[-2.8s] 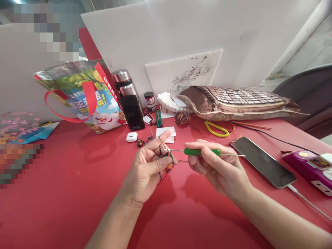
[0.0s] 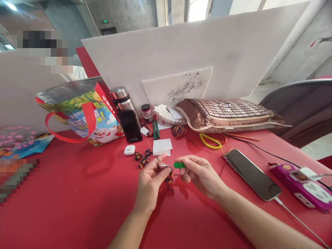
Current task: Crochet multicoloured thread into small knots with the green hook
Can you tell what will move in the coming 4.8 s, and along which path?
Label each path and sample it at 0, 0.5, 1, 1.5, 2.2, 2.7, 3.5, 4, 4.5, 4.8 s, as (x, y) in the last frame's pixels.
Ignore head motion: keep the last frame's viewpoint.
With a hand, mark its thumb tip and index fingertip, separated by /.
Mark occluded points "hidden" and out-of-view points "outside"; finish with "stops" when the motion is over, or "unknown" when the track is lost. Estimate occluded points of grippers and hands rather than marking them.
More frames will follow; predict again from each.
green crochet hook: (183, 165) (184, 156) (187, 157) (178, 149) stops
multicoloured crocheted piece: (170, 178) (172, 182) (160, 171) (160, 167) (168, 167) (166, 168) (167, 172) (166, 166) (167, 167) (165, 165)
left hand: (172, 166)/(167, 154) (177, 172)/(174, 164) (163, 164)/(161, 165) (161, 160)/(161, 158) (163, 161)/(164, 169) unknown
right hand: (183, 159)/(176, 162) (187, 149)/(182, 156) (190, 150)/(187, 160) (181, 165)/(175, 153) (168, 157)/(169, 166) (169, 166)/(172, 169) (167, 169)/(172, 173) (169, 164)/(173, 171) (170, 164)/(176, 171) (170, 158)/(174, 171)

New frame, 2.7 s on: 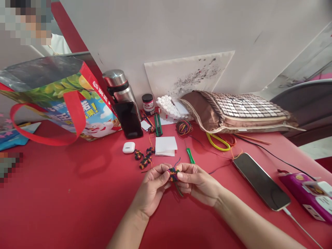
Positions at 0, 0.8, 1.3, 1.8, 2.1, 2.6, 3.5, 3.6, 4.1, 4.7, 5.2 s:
multicoloured crocheted piece: (173, 175) (175, 180) (173, 173) (175, 174) (172, 171) (168, 167) (174, 174) (179, 176) (177, 178) (181, 177) (184, 186)
right hand: (178, 176)/(179, 175) (175, 178)/(179, 180) (177, 172)/(180, 177) (179, 171)/(183, 177) (179, 165)/(181, 177) (183, 165)/(174, 171) (183, 158)/(174, 169) (180, 163)/(174, 169) (181, 167)/(182, 174) (182, 163)/(181, 165) (182, 165)/(180, 169)

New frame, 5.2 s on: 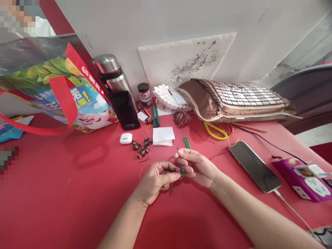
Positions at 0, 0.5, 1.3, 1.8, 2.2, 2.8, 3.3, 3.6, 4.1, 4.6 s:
multicoloured crocheted piece: (180, 172) (185, 179) (177, 161) (171, 159) (174, 159) (177, 167) (180, 174) (182, 176) (173, 158) (171, 161)
left hand: (184, 175)/(177, 176) (186, 184)/(178, 183) (181, 168)/(175, 162) (179, 161)/(174, 161) (178, 164)/(175, 162) (184, 171)/(178, 171) (191, 179)/(183, 176) (193, 182)/(184, 177) (173, 159)/(171, 158) (172, 159)/(170, 160)
right hand: (178, 153)/(176, 158) (181, 152)/(179, 156) (178, 151)/(182, 157) (176, 153)/(178, 160) (174, 154)/(176, 161) (173, 155)/(173, 160) (177, 150)/(178, 156) (179, 150)/(179, 154) (184, 141)/(184, 138) (173, 161)/(176, 161)

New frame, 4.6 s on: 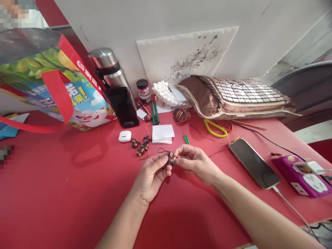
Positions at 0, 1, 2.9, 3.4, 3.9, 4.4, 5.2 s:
multicoloured crocheted piece: (171, 159) (172, 158) (166, 156) (177, 150) (172, 155) (171, 160) (176, 161)
left hand: (172, 157)/(169, 157) (174, 163)/(169, 155) (168, 156)/(162, 148) (165, 152)/(161, 145) (176, 160)/(174, 146) (183, 166)/(177, 143) (181, 161)/(174, 159)

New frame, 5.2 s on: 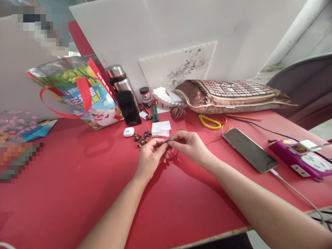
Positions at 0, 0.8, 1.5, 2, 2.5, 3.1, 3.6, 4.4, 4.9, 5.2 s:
left hand: (172, 142)/(168, 144) (164, 140)/(162, 140) (168, 142)/(170, 141) (176, 147)/(173, 147) (166, 142)/(171, 139) (169, 143)/(168, 142) (170, 147)/(169, 138) (175, 149)/(171, 144) (171, 144)/(170, 145) (172, 145)/(167, 143)
right hand: (169, 142)/(171, 145) (168, 145)/(167, 151) (170, 132)/(174, 137) (165, 137)/(168, 144) (168, 134)/(171, 140) (167, 136)/(169, 141) (169, 135)/(170, 136) (169, 135)/(168, 138) (167, 138)/(167, 139) (165, 144)/(161, 146)

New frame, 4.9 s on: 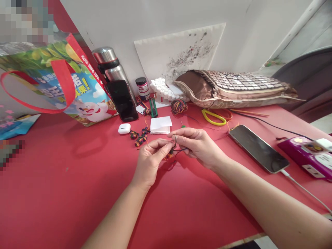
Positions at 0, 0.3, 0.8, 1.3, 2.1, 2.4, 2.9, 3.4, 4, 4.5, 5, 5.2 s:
multicoloured crocheted piece: (170, 152) (165, 148) (166, 152) (166, 157) (157, 144) (158, 145) (164, 148) (170, 150) (171, 149) (164, 151) (155, 143) (152, 144)
yellow-handled scissors: (215, 117) (215, 117) (215, 117) (215, 117) (215, 117) (215, 117) (215, 117) (215, 117) (215, 117) (210, 116) (229, 126) (245, 133)
left hand: (175, 145)/(173, 145) (176, 145)/(170, 142) (174, 144)/(172, 145) (179, 147)/(176, 147) (164, 134)/(162, 140) (163, 133)/(163, 137) (170, 140)/(168, 135) (174, 144)/(173, 143) (180, 147)/(172, 149) (171, 144)/(165, 145) (160, 137)/(154, 138) (156, 135)/(152, 137)
right hand: (170, 137)/(169, 138) (168, 145)/(163, 147) (172, 137)/(166, 139) (166, 143)/(159, 145) (185, 120)/(182, 122) (175, 133)/(170, 133) (168, 144)/(162, 144) (171, 143)/(171, 146) (175, 144)/(174, 145) (204, 114)/(207, 108) unknown

